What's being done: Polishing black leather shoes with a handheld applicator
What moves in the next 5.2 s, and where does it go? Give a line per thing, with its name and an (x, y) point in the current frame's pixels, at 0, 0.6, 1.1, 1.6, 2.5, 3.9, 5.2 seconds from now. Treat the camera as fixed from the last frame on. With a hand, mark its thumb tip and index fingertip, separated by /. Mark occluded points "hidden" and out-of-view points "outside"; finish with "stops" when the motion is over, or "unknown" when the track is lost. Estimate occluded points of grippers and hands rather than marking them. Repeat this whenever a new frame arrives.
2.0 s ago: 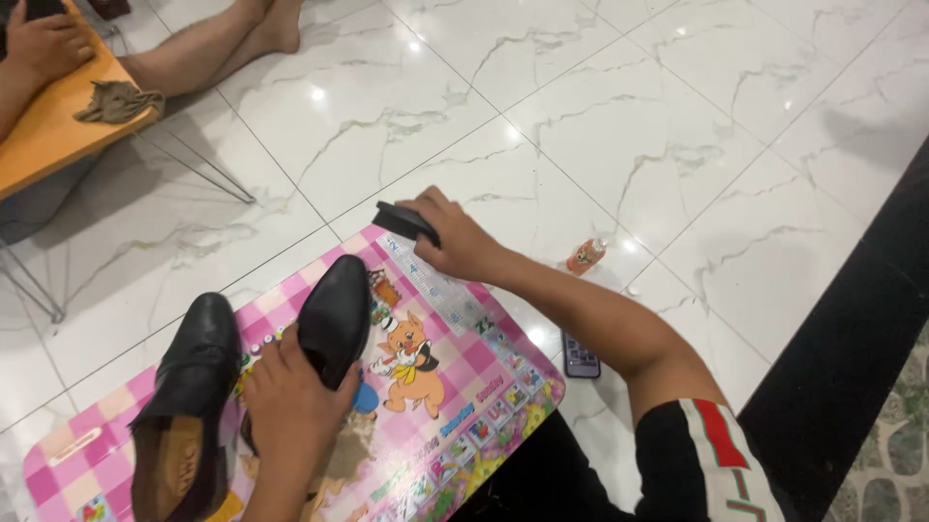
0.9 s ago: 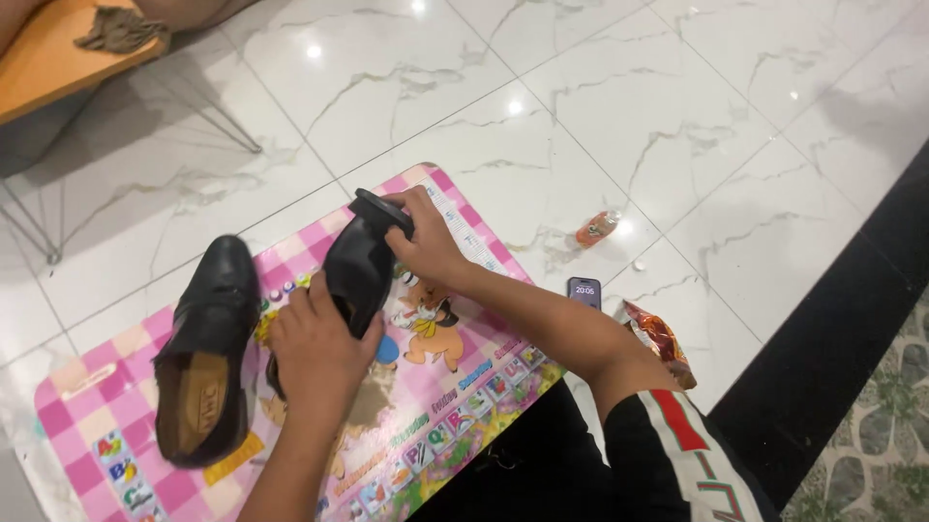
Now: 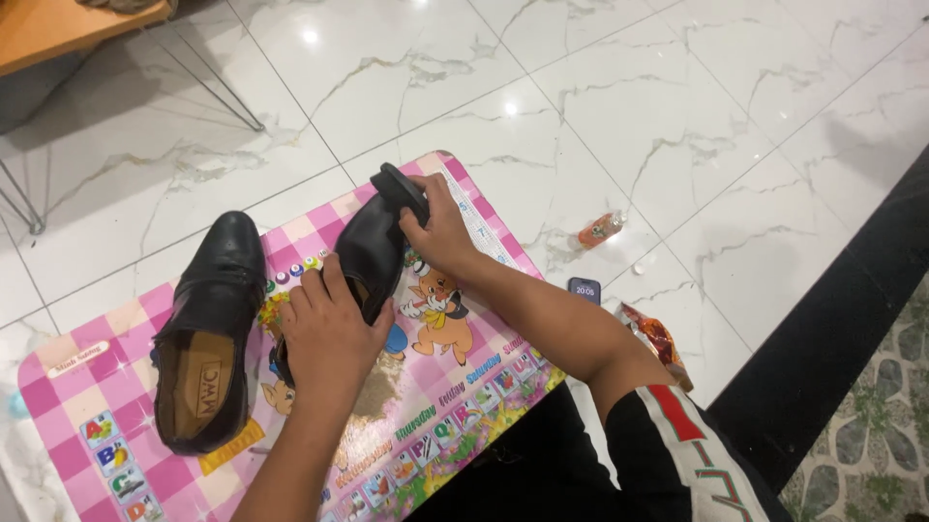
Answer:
black shoe polishing brush: (402, 193) (391, 204) (392, 255) (397, 241) (384, 238) (401, 208) (639, 12)
left hand: (387, 302)/(329, 257) (384, 295)/(326, 252) (397, 303)/(333, 257) (383, 326)/(328, 258) (400, 287)/(327, 286) (391, 291)/(338, 289) (388, 293)/(344, 290)
right hand: (404, 213)/(403, 183) (388, 215)/(390, 192) (379, 267)/(380, 237) (384, 261)/(370, 225) (378, 259)/(359, 231) (391, 222)/(383, 184) outside/(633, 14)

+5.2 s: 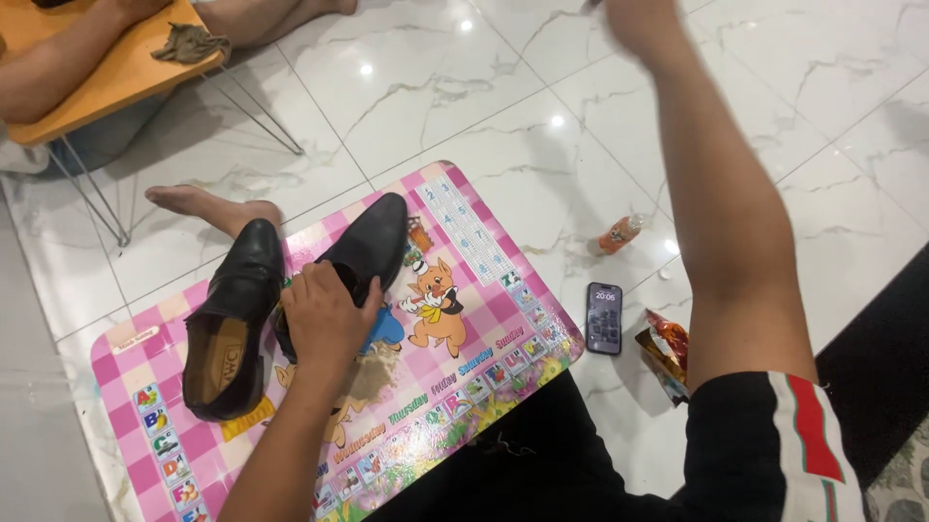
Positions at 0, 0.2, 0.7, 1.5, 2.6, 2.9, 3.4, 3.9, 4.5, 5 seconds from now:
black shoe polishing brush: (594, 4) (547, 19) (481, 83) (364, 217) (395, 217) (384, 229) (394, 205) (361, 245) (384, 219) (376, 244)
black leather shoe: (350, 270) (351, 267) (351, 268) (350, 279) (354, 272) (345, 275) (334, 273) (335, 288) (347, 284) (349, 283)
left hand: (372, 278)/(332, 275) (373, 278)/(329, 273) (372, 280)/(327, 270) (375, 284)/(329, 276) (345, 348)/(331, 259) (342, 350)/(320, 272) (349, 345)/(333, 340) (348, 357)/(340, 349) (364, 347)/(338, 328) (385, 317)/(319, 266)
right hand: outside/(590, 7) (555, 44)/outside (489, 92)/(459, 50) (353, 228)/(350, 207) (385, 225)/(383, 193) (372, 239)/(365, 199) (379, 216)/(379, 179) (352, 254)/(339, 217) (371, 227)/(369, 192) (367, 253)/(359, 217)

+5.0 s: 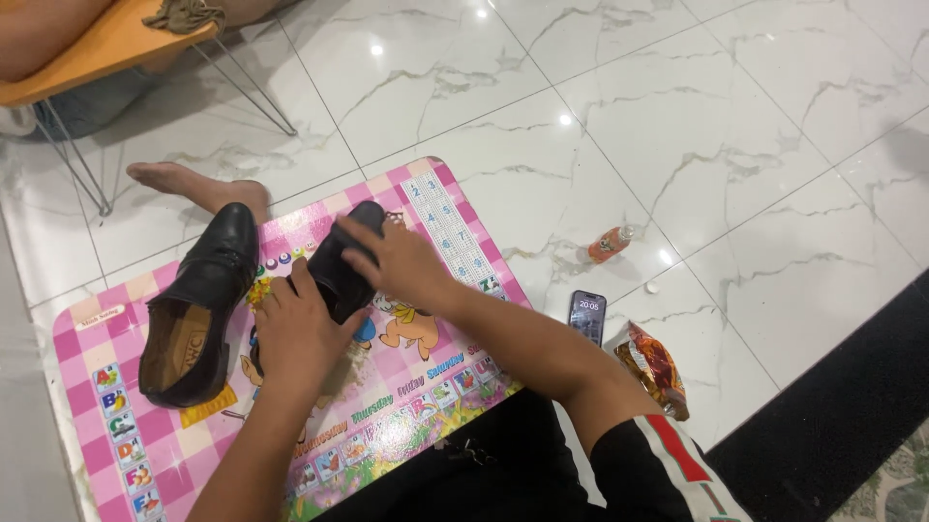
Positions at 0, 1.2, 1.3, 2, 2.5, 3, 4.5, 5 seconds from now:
black shoe polishing brush: (356, 244) (374, 220) (358, 252) (361, 249) (375, 221) (364, 239) (376, 221) (362, 253)
right hand: (346, 253)/(340, 215) (359, 231)/(361, 191) (346, 268)/(337, 221) (346, 266)/(339, 223) (365, 231)/(366, 191) (350, 255)/(346, 209) (365, 231)/(375, 191) (346, 274)/(347, 222)

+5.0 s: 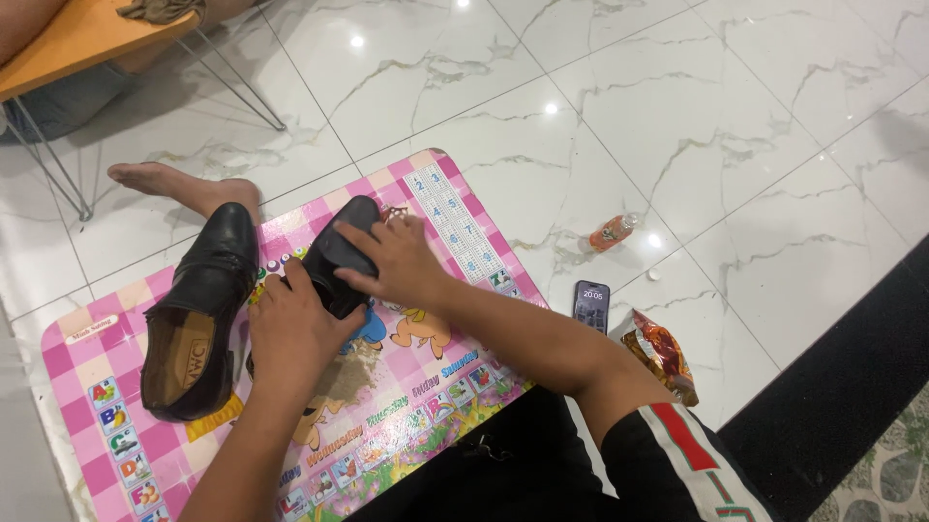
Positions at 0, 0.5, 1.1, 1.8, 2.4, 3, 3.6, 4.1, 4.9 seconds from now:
black shoe polishing brush: (353, 252) (357, 239) (361, 223) (359, 230) (353, 241) (355, 221) (364, 228) (502, 59) (434, 185)
right hand: (337, 275)/(336, 221) (463, 70)/(463, 45) (355, 236)/(361, 190) (344, 250)/(339, 205) (338, 261)/(331, 217) (343, 227)/(347, 196) (354, 234)/(360, 205) (492, 75)/(495, 50) (423, 201)/(428, 153)

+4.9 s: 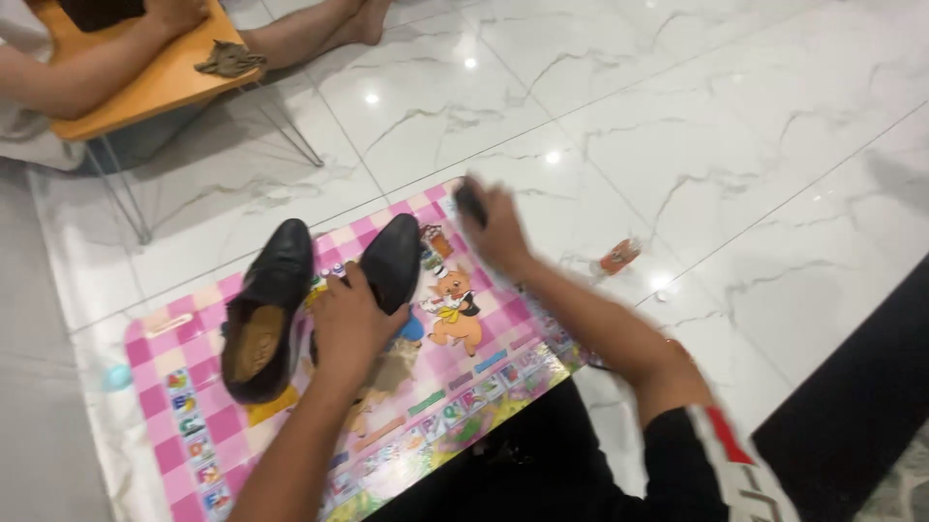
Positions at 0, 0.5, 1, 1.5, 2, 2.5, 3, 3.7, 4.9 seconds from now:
black shoe polishing brush: (470, 203) (475, 190) (522, 96) (512, 103) (444, 153) (436, 192) (414, 201) stops
right hand: (460, 217)/(466, 175) (458, 198)/(463, 177) (532, 62)/(524, 70) (516, 84)/(510, 65) (438, 165)/(430, 127) (429, 206)/(431, 181) (411, 217)/(408, 187) stops

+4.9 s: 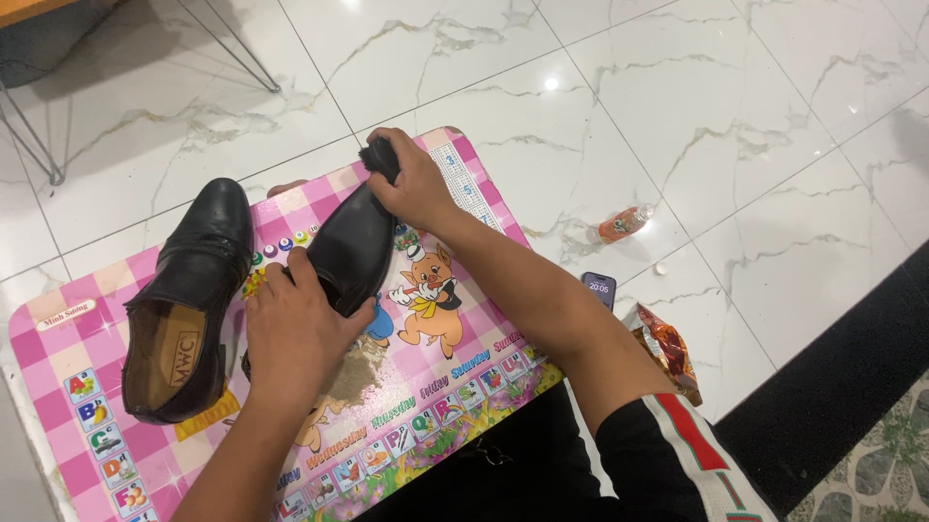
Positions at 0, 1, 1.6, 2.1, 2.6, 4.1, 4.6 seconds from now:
black shoe polishing brush: (380, 160) (364, 204) (385, 193) (380, 189) (376, 198) (378, 184) (373, 195)
right hand: (376, 179)/(371, 143) (338, 215)/(334, 188) (361, 191)/(357, 166) (362, 192)/(355, 167) (353, 205)/(345, 181) (362, 183)/(356, 159) (347, 203)/(342, 174)

